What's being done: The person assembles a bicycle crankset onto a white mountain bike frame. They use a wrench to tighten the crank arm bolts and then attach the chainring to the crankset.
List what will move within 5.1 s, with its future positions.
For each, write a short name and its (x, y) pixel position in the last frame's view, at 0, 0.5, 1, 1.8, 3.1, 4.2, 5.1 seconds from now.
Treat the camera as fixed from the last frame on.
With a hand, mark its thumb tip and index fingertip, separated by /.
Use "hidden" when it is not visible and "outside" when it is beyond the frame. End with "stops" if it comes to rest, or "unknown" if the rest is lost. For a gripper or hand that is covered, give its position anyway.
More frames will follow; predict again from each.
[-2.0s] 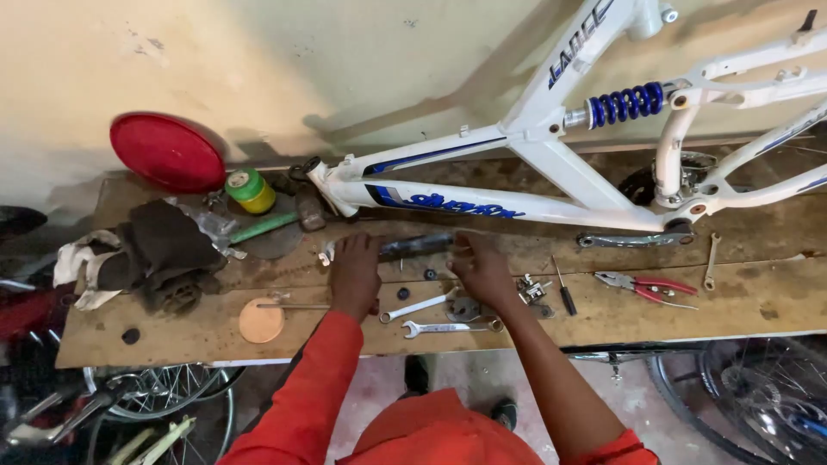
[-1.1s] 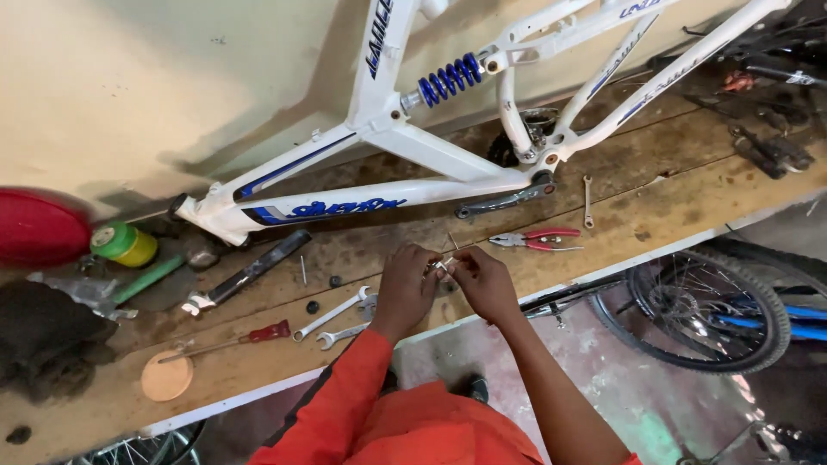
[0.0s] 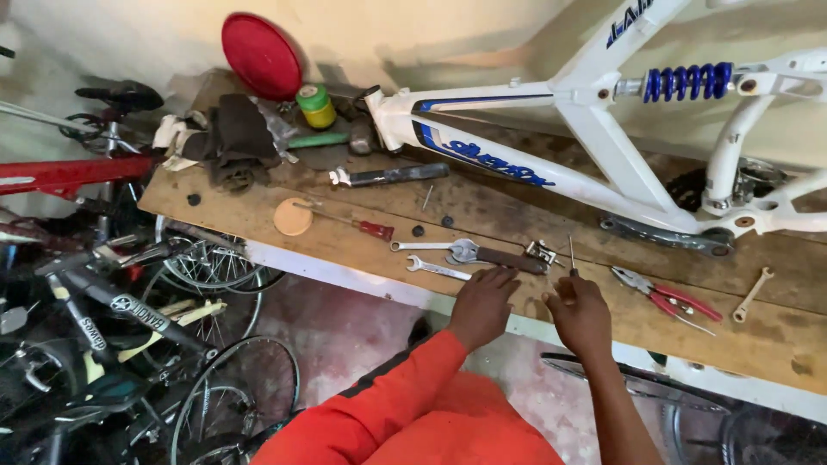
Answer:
flat brown-handled wrench: (501, 257) (501, 257) (514, 256) (496, 236) (479, 273) hidden hidden
left hand: (513, 304)/(518, 285) (503, 339)/(504, 338) (494, 264)/(500, 247) (473, 238)/(475, 227) (510, 460)/(505, 422) outside outside
right hand: (546, 296)/(560, 284) (536, 307)/(538, 300) (543, 312)/(546, 304) (555, 308)/(555, 302) (541, 455)/(563, 438) outside outside

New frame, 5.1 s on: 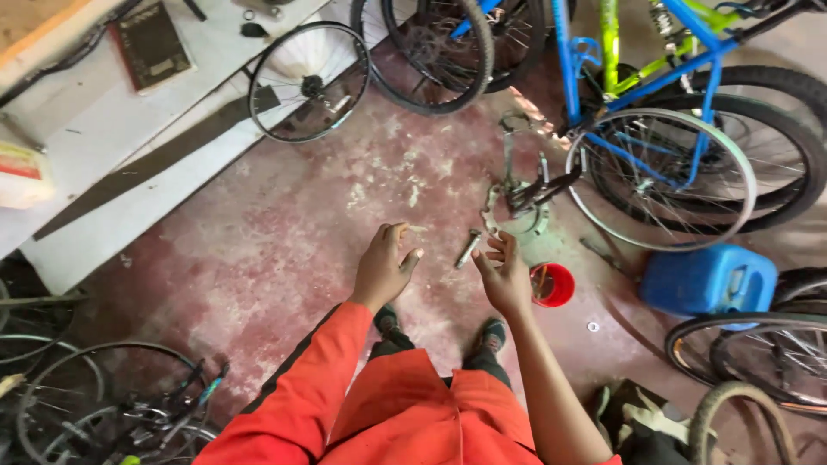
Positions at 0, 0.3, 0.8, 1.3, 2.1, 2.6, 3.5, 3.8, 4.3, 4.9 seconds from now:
black-handled ratchet socket wrench: hidden (509, 288) (509, 288) (509, 288) (507, 276) (495, 266) (432, 250) (372, 226) (289, 156) (145, 16)
left hand: (420, 255)/(406, 229) (503, 273)/(489, 246) (514, 262)/(503, 241) (519, 275)/(509, 262) (504, 271)/(496, 268) (495, 257)/(492, 255) (420, 233)/(431, 229) (348, 204)/(363, 190) (257, 132)/(271, 129) outside
right hand: (475, 251)/(501, 235) (560, 261)/(579, 245) (550, 254)/(567, 244) (520, 269)/(531, 262) (503, 287)/(512, 279) (490, 276)/(491, 271) (427, 232)/(421, 263) (364, 193)/(360, 237) (263, 128)/(280, 164) outside/(132, 18)

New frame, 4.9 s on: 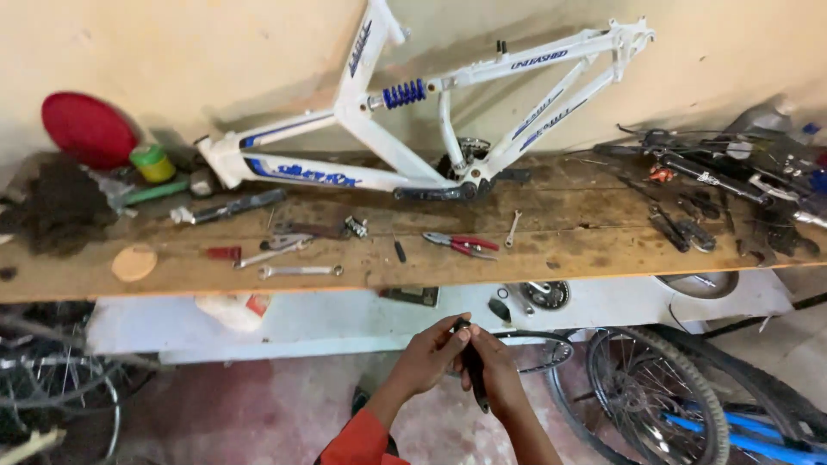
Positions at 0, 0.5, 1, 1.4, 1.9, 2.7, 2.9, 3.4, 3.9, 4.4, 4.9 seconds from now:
white mountain bike frame: (359, 123) (359, 123) (359, 123) (359, 123) (359, 123) (359, 123) (359, 123) (354, 127) (377, 145) (371, 144) (372, 172)
black-handled ratchet socket wrench: (473, 362) (464, 251) (487, 222) (498, 205) (477, 204) (444, 212) (444, 206) (447, 207) (457, 212) (448, 207) (446, 222)
black crank arm: (434, 192) (434, 192) (445, 175) (449, 182) (450, 191) (441, 183) (443, 176) (427, 195) (436, 210) (429, 204) (422, 219)
left hand: (467, 331)/(472, 318) (438, 213)/(444, 205) (436, 176)/(431, 170) (445, 183)/(443, 178) (449, 189)/(443, 195) (433, 171)/(418, 190) (427, 166)/(426, 174) (365, 48)/(358, 54) (368, 65)/(352, 54) (351, 67)/(330, 53) (353, 100)/(325, 88)
right hand: (473, 324)/(459, 353) (471, 228)/(460, 239) (502, 189)/(486, 194) (501, 177)/(502, 177) (483, 187)/(471, 199) (466, 196)/(456, 196) (466, 191)/(453, 193) (460, 172)/(451, 186) (465, 183)/(464, 189) (453, 175)/(458, 188) (453, 194)/(453, 198)

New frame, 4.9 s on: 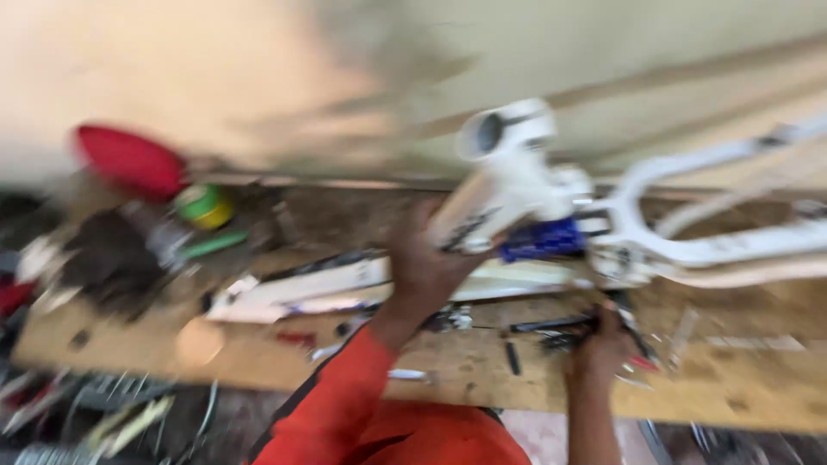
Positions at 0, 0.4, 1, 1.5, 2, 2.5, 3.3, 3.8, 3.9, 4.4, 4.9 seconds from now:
white mountain bike frame: (491, 265) (491, 290) (493, 307) (436, 252) (433, 245) (414, 249) (425, 245) (416, 253) (411, 257) (417, 259) (414, 264)
black-handled ratchet socket wrench: (588, 333) (595, 339) (617, 337) (629, 321) (622, 314) (614, 317) (645, 306) (622, 315) (613, 319) (616, 317) (615, 328)
black crank arm: (553, 324) (551, 329) (582, 336) (577, 310) (581, 303) (612, 303) (622, 295) stops
left hand: (499, 240)/(450, 203) (409, 230)/(475, 225) (723, 246)/(727, 247) (615, 160)/(622, 165) (489, 286)/(509, 270) (583, 320)/(562, 311) (628, 306)/(583, 306) (607, 301)/(596, 313) (612, 301)/(591, 307) (613, 305)/(590, 310) (608, 302)/(589, 320)
right hand: (608, 303)/(608, 310) (609, 308)/(590, 313) (665, 300)/(651, 310) (621, 286)/(613, 304) (637, 290)/(607, 294) (625, 300)/(606, 299) (617, 294)/(601, 295) (595, 308)/(588, 320) (584, 321)/(581, 327) (575, 295)/(575, 310) (585, 319)/(583, 324)

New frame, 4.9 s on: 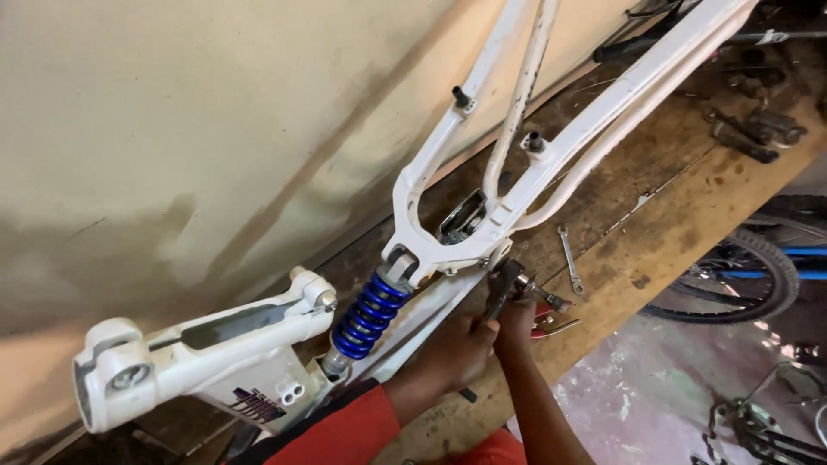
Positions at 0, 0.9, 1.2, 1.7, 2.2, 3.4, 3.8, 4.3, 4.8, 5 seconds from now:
left hand: (494, 322)/(490, 350) (499, 325)/(499, 323) (500, 329)/(493, 318) (500, 318)/(484, 316) (497, 351)/(485, 337) (490, 360)/(476, 334) (481, 351)/(476, 332) stops
right hand: (501, 299)/(502, 309) (501, 319)/(512, 318) (494, 325)/(510, 319) (493, 319)/(500, 321) (536, 282)/(488, 306) (525, 279)/(485, 296) (516, 283)/(491, 300) (516, 300)/(496, 305) (521, 305)/(506, 318) (519, 302)/(504, 316)

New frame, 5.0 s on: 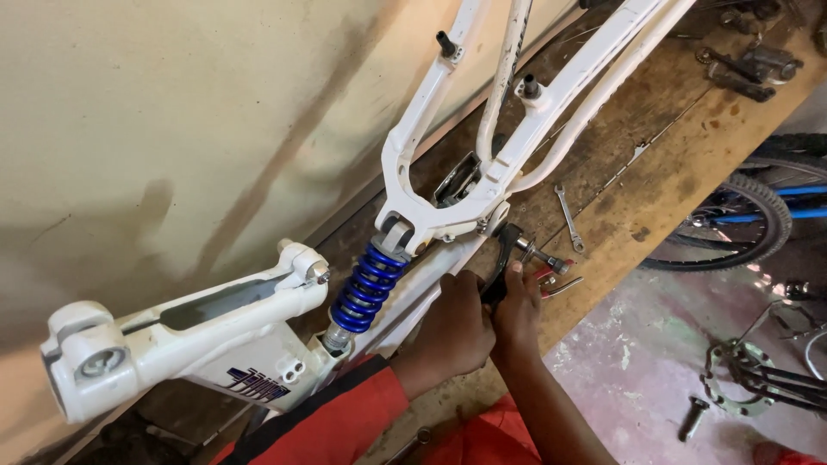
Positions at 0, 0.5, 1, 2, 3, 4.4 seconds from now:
right hand: (519, 263)/(505, 279) (540, 240)/(505, 266) (505, 262)/(509, 268) (504, 252)/(505, 258) (542, 266)/(514, 272) (499, 297)/(500, 274)

